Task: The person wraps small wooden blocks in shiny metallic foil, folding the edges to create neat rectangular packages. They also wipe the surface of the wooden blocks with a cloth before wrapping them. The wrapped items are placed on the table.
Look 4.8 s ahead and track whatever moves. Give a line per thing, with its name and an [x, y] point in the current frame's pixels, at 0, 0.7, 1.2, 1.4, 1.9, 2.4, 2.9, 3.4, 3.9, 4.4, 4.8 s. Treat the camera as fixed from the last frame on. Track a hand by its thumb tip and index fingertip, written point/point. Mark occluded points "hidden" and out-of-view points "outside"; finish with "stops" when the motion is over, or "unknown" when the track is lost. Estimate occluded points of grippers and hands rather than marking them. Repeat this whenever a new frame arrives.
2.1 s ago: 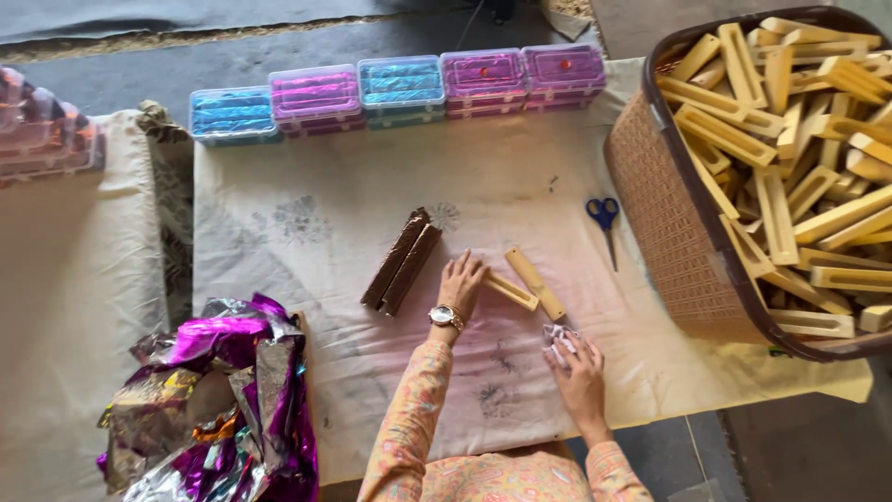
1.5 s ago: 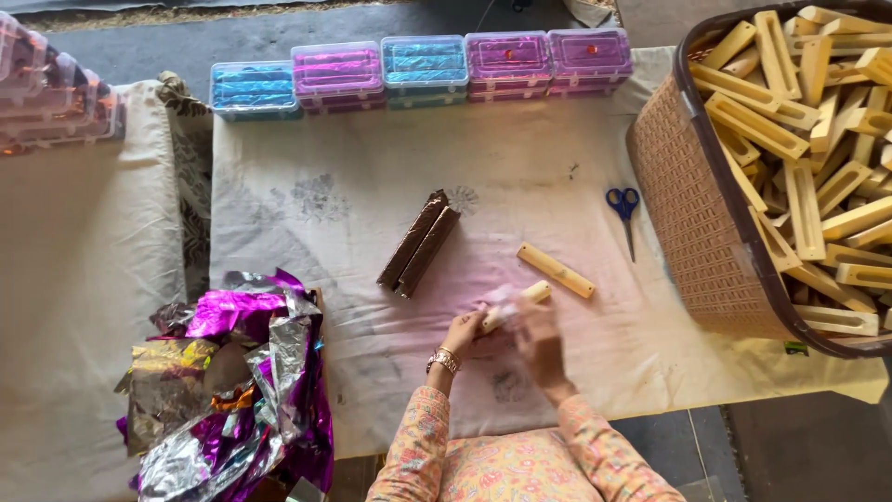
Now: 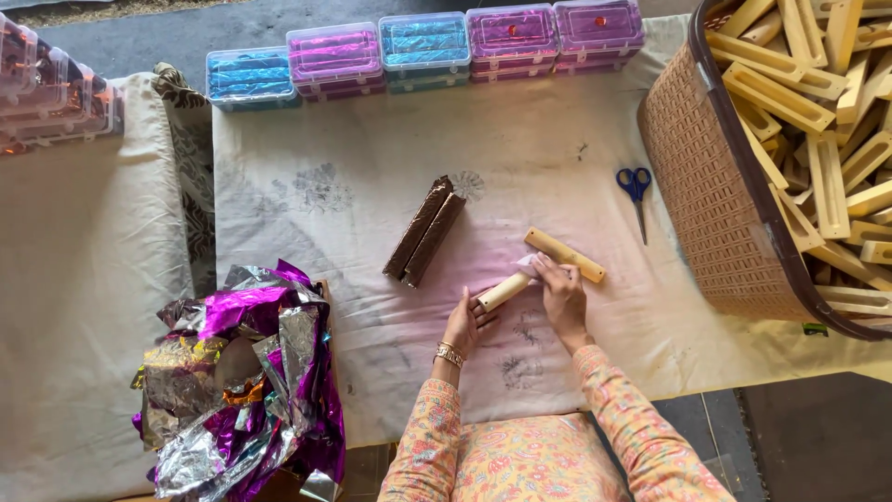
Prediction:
small pale pink cloth: [530, 265] [536, 262] [529, 264] [496, 286] [519, 268] [529, 258] [521, 263] [491, 288] [480, 296] [490, 288] [524, 259]
right hand: [544, 278]/[531, 260] [545, 277]/[530, 264] [539, 279]/[529, 262] [519, 294]/[507, 279] [531, 283]/[522, 265] [539, 268]/[530, 255] [534, 277]/[522, 260] [514, 296]/[499, 278] [499, 310]/[487, 290] [501, 302]/[495, 282] [538, 275]/[527, 254]

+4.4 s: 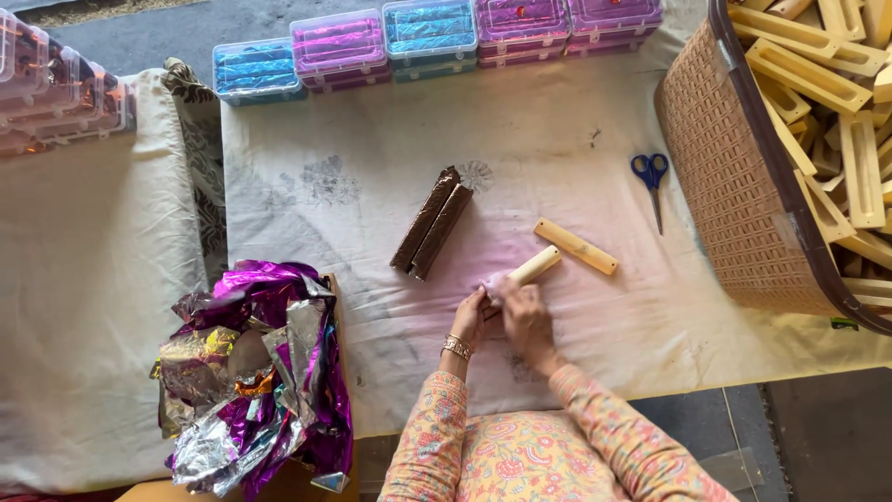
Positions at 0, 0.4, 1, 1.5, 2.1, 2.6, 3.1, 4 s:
small pale pink cloth: [496, 284] [531, 255] [543, 250] [544, 254] [564, 264] [515, 267] [501, 280] [497, 279]
left hand: [482, 286]/[496, 285] [473, 278]/[497, 281] [473, 276]/[500, 278] [476, 280]/[500, 280] [504, 299]/[499, 267] [502, 303]/[485, 265] stops
right hand: [508, 299]/[501, 278] [546, 271]/[534, 249] [554, 267]/[538, 250] [554, 268]/[543, 248] [570, 277]/[573, 265] [533, 264]/[522, 255] [522, 283]/[513, 271] [508, 290]/[501, 277]

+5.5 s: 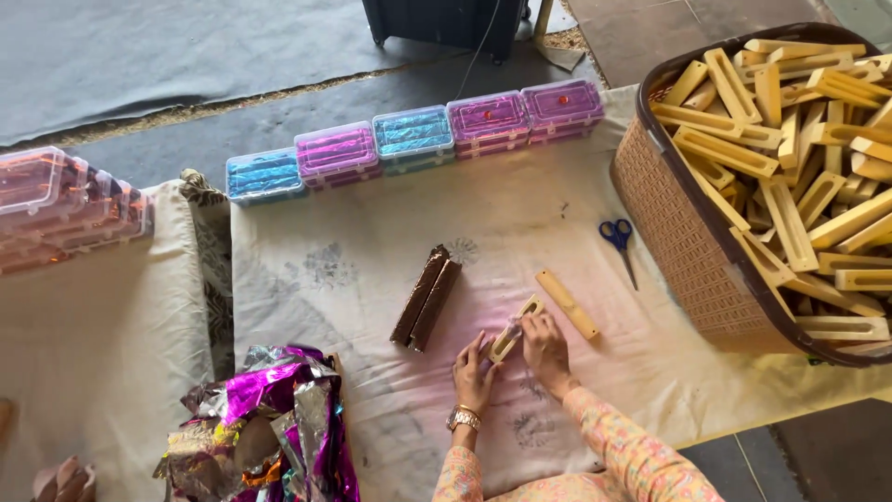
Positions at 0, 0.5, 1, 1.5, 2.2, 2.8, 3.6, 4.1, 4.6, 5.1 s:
small pale pink cloth: [513, 330] [517, 328] [501, 351] [515, 332] [512, 318] [502, 337] [488, 357] stops
left hand: [499, 366]/[481, 333] [494, 367]/[479, 333] [490, 370]/[469, 334] [483, 367]/[475, 335] [491, 366]/[484, 341] [491, 364]/[481, 341] [482, 372]/[479, 339] [478, 355]/[488, 357] stops
right hand: [528, 333]/[520, 321] [531, 332]/[521, 324] [518, 358]/[504, 343] [523, 349]/[508, 337] [530, 329]/[514, 313] [520, 346]/[504, 334] [500, 364]/[493, 356] [511, 359]/[484, 342] [501, 361]/[480, 341] [508, 358]/[486, 342]

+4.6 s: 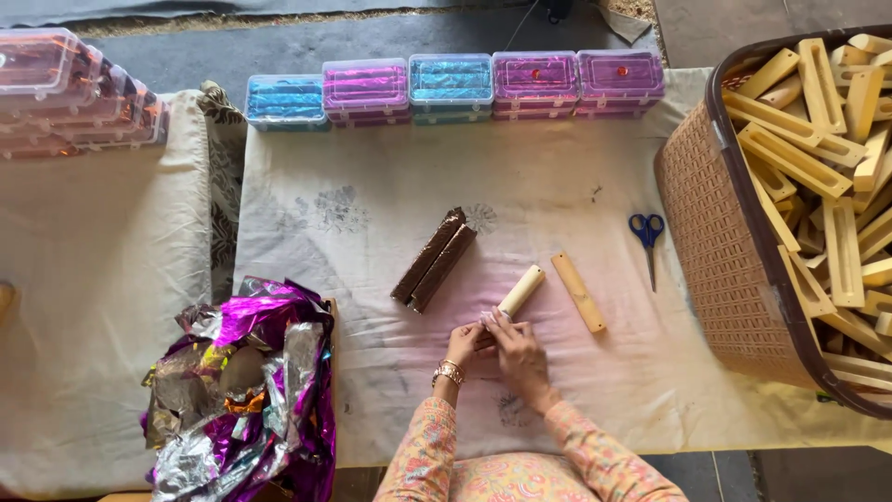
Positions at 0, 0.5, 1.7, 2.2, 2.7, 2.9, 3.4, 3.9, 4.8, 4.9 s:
small pale pink cloth: [489, 319] [491, 321] [487, 318] [490, 316] [536, 274] [516, 299] [524, 298] [534, 291] [533, 287] [543, 282]
left hand: [481, 317]/[491, 324] [482, 319]/[492, 325] [481, 319]/[492, 323] [482, 316]/[491, 320] [483, 315]/[492, 321] [496, 328]/[485, 307] stops
right hand: [509, 331]/[491, 308] [517, 330]/[497, 310] [510, 331]/[491, 310] [513, 324]/[495, 306] [543, 283]/[535, 271] [525, 303]/[521, 294] [534, 300]/[524, 292] [534, 307]/[529, 290] [548, 301]/[531, 283] [557, 297]/[544, 278]

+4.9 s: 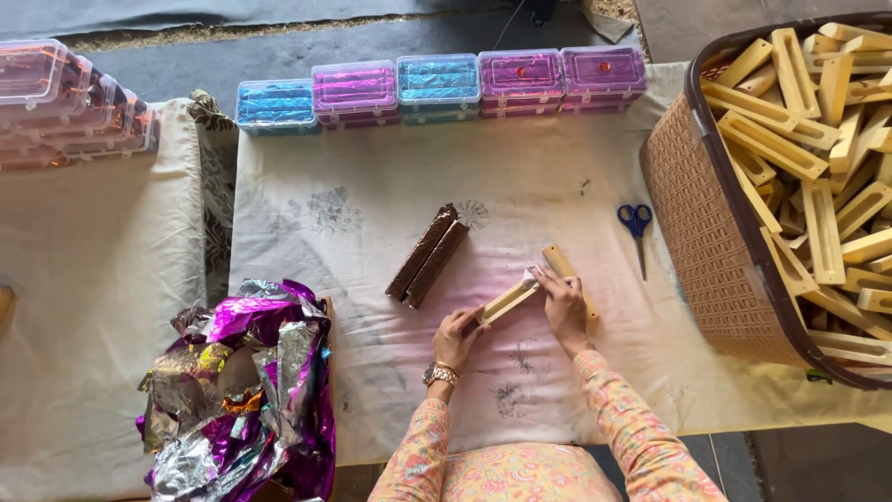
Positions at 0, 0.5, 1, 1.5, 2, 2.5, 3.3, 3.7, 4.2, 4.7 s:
small pale pink cloth: [532, 275] [498, 301] [492, 318] [580, 279] [593, 315] [541, 292] [493, 320] [503, 301] [522, 281] [534, 277]
pale slotted wooden block: [509, 300] [510, 298] [511, 296] [512, 297] [493, 281] stops
tan slotted wooden block: [570, 280] [570, 280] [570, 280] [570, 280] [561, 293] [514, 288] [521, 299] [519, 301] stops
left hand: [488, 327]/[481, 305] [479, 318]/[489, 324] [478, 317]/[487, 324] [480, 315]/[488, 315] [471, 299]/[468, 293] [485, 310]/[485, 302] [476, 318]/[487, 315] stops
right hand: [547, 288]/[533, 270] [524, 314]/[499, 295] [519, 329]/[497, 302] [586, 290]/[591, 270] [576, 331]/[592, 311] [540, 307]/[548, 283] [509, 333]/[493, 313] [518, 312]/[506, 297] [535, 298]/[522, 283] [545, 290]/[530, 279]

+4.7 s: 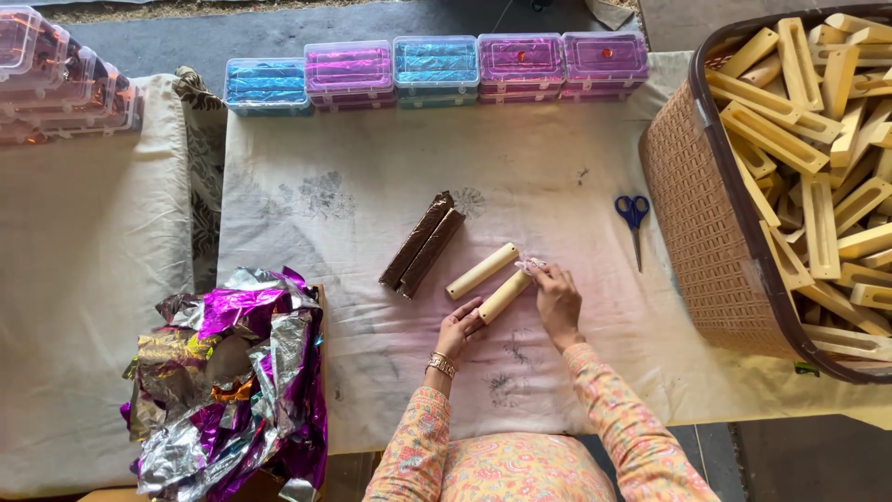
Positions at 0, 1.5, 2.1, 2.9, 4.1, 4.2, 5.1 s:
small pale pink cloth: [530, 266] [478, 310] [478, 310] [526, 273] [513, 282] [480, 301] [526, 272]
left hand: [476, 311]/[479, 298] [475, 313]/[480, 300] [475, 312]/[479, 299] [491, 321]/[492, 297] stops
right hand: [541, 280]/[526, 268] [502, 326]/[483, 307] [503, 328]/[483, 307] [537, 288]/[538, 274] [524, 305]/[518, 287] [512, 316]/[495, 297] [535, 294]/[522, 274]

